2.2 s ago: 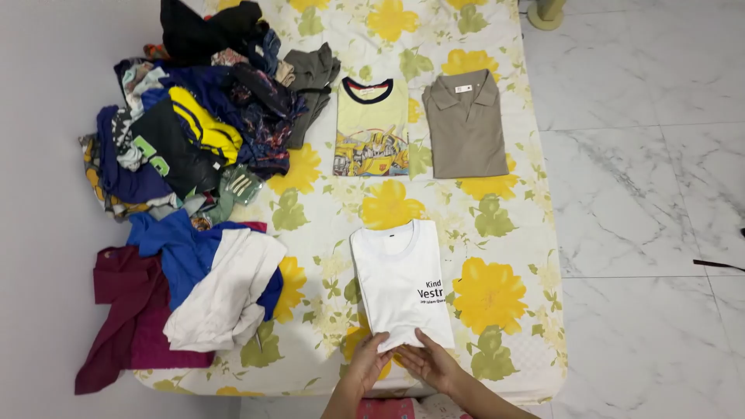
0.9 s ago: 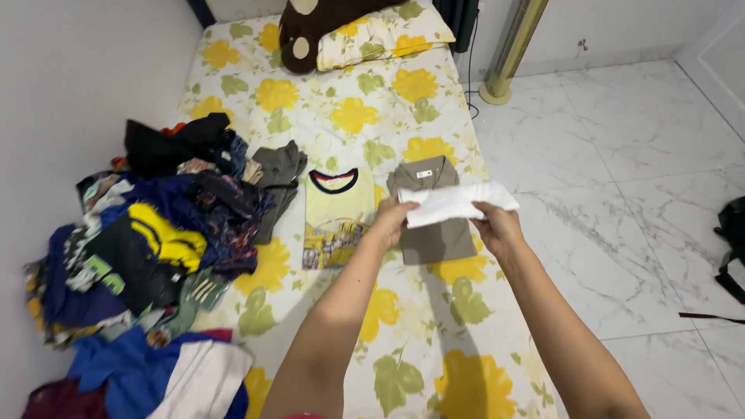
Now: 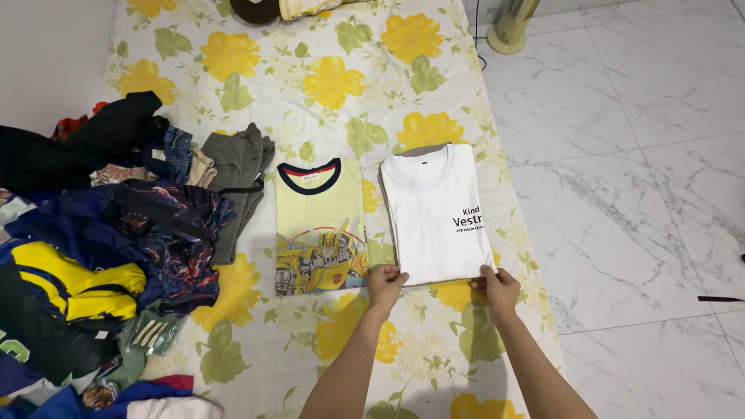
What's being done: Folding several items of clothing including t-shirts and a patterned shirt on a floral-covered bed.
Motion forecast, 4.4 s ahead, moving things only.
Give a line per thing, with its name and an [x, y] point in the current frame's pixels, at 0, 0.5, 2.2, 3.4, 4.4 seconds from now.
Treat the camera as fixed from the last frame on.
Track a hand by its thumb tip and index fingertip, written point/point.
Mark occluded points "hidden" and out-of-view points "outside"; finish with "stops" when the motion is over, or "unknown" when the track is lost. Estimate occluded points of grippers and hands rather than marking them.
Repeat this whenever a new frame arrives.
white t-shirt with yellow C logo: [175, 410] [175, 410] [175, 410] outside outside
left hand: [407, 275]/[398, 269] [449, 305]/[437, 278] outside outside outside
right hand: [483, 267]/[482, 270] [406, 256]/[401, 231] [457, 412]/[471, 375] outside outside

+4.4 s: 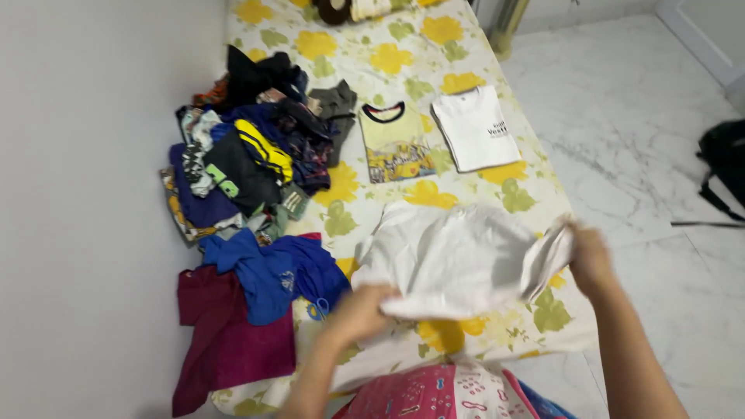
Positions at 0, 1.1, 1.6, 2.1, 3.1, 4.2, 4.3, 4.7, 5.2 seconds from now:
white t-shirt with yellow C logo: [454, 262] [594, 281] [477, 274] [470, 287] [496, 221] [507, 157] [491, 163] [497, 138] [483, 234]
left hand: [393, 314]/[396, 297] [398, 261]/[397, 241] [393, 262]/[369, 251] [413, 351]/[408, 351] [405, 229]/[408, 228] [344, 125]/[332, 117] [338, 127]/[328, 121] [333, 125]/[321, 118] [383, 296]/[375, 289]
right hand: [565, 233]/[556, 243] outside [566, 239]/[585, 221] [581, 331]/[599, 330] [627, 207]/[615, 198] [709, 105]/[711, 98] [683, 106]/[686, 100] [706, 97]/[710, 89] [616, 247]/[620, 242]

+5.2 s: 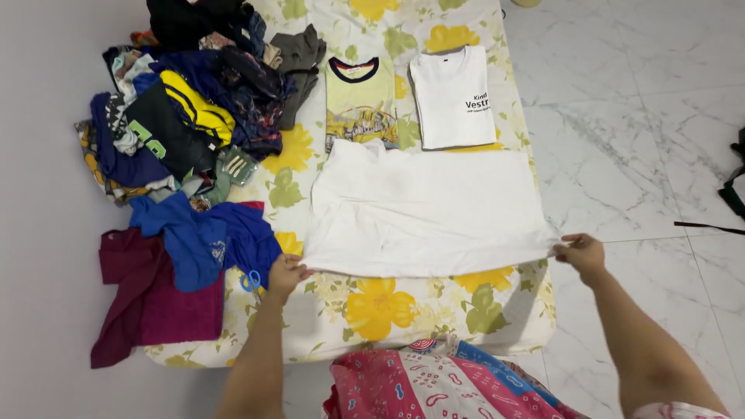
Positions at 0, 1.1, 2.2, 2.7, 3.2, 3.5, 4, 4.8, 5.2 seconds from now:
white t-shirt with yellow C logo: [425, 212] [423, 235] [407, 227] [413, 230] [411, 234] [409, 233] [419, 234] stops
left hand: [305, 264]/[299, 256] [308, 302]/[298, 296] [344, 296]/[341, 271] [340, 317]/[338, 299] [318, 285]/[322, 284] [307, 256]/[321, 267] [324, 284]/[314, 262] [353, 280]/[354, 253] [333, 203]/[317, 192]
right hand: [556, 244]/[563, 239] [541, 282]/[559, 267] [370, 252]/[374, 235] [314, 296]/[304, 281] [344, 247]/[350, 230] [343, 288]/[333, 281] [365, 270]/[375, 274] [477, 243]/[487, 221] [526, 199]/[533, 189]

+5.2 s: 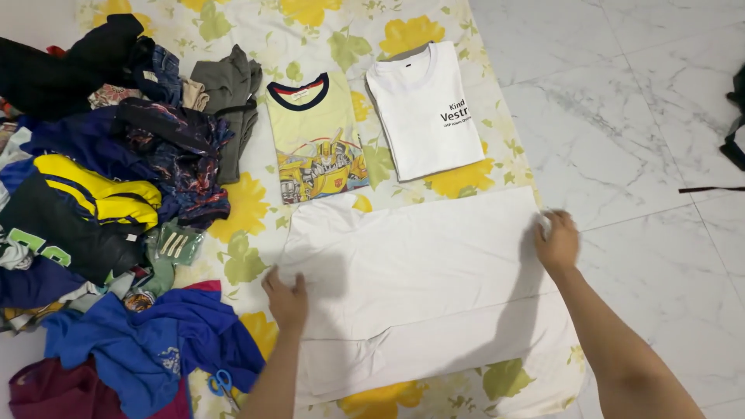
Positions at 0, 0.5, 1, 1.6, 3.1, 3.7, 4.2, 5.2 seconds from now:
white t-shirt with yellow C logo: [419, 291] [424, 287] [423, 311] [429, 322] [420, 323] [419, 330] [418, 328] [421, 320]
left hand: [304, 276]/[280, 267] [291, 239]/[290, 237] [307, 326]/[298, 318] [278, 331]/[276, 310] [306, 355]/[298, 354] [307, 382]/[307, 353] [268, 313]/[274, 305] [297, 375]/[294, 375]
right hand: [539, 229]/[545, 215] [529, 204]/[533, 198] [566, 284]/[563, 279] [466, 294]/[463, 284] [372, 325]/[374, 321] [385, 360]/[375, 346] [371, 365]/[361, 347] [352, 304]/[356, 301]

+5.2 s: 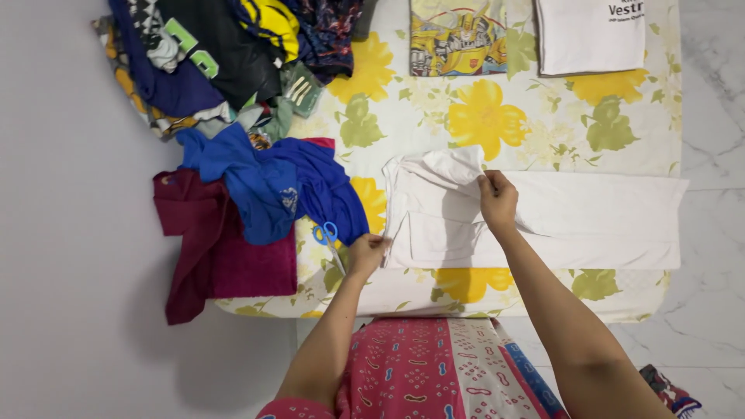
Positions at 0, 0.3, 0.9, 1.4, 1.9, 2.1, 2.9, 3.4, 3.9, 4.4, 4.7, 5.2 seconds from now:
white t-shirt with yellow C logo: [530, 218] [533, 221] [532, 222] [526, 228] [530, 217] [535, 228] [533, 233] [532, 238] [530, 237] [543, 207] [528, 202] [541, 207]
left hand: [386, 240]/[379, 241] [387, 248]/[379, 243] [384, 248]/[387, 246] [420, 243]/[406, 229] [412, 289]/[409, 281] [404, 305]/[407, 302] [383, 260]/[377, 269] [406, 282]/[396, 291] [404, 307]/[405, 312] [403, 246]/[391, 245] [392, 252]/[379, 251] [393, 257]/[383, 253]
right hand: [482, 177]/[483, 176] [450, 219]/[454, 203] [452, 256]/[447, 249] [517, 210]/[526, 206] [570, 269]/[568, 254] [621, 300]/[619, 295] [613, 304]/[614, 297] [555, 316]/[565, 306] [672, 294]/[661, 292] [669, 261]/[681, 261] [656, 256]/[672, 255] [478, 228]/[466, 200]

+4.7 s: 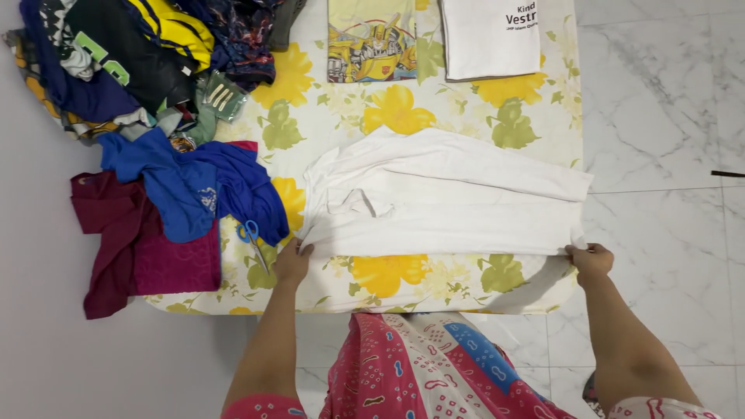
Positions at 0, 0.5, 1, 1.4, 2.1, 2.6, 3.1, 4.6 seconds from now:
white t-shirt with yellow C logo: [445, 198] [443, 200] [443, 203] [437, 196] [438, 200] [435, 203] [440, 202] [463, 208]
left hand: [315, 247]/[306, 247] [314, 251]/[306, 248] [315, 244]/[310, 245] [327, 195]/[351, 206] [309, 225]/[310, 223] [308, 253]/[301, 247] [329, 205]/[331, 201] [359, 175]/[361, 166]
right hand: [570, 248]/[585, 247] [385, 221]/[372, 194] [374, 196]/[382, 178] [371, 231]/[366, 221] [388, 224]/[398, 230] [378, 237]/[393, 230] [383, 239]/[390, 233] [590, 205]/[590, 199]

